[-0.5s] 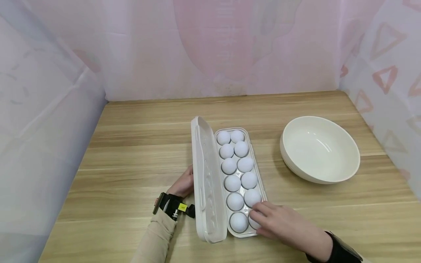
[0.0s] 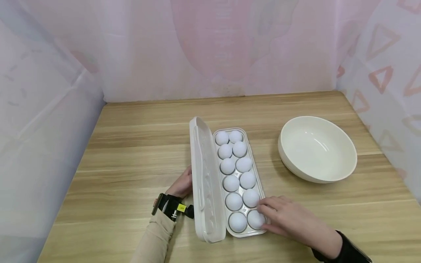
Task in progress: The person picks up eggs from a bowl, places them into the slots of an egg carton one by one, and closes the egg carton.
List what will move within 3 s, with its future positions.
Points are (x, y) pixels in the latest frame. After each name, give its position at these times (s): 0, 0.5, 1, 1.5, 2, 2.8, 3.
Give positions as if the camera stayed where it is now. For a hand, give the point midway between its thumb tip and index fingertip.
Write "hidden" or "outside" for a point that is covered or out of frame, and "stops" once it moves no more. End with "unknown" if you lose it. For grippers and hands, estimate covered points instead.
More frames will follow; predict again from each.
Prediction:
right hand: (253, 218) (262, 197) (263, 190) (260, 188) (254, 183) (251, 183) unknown

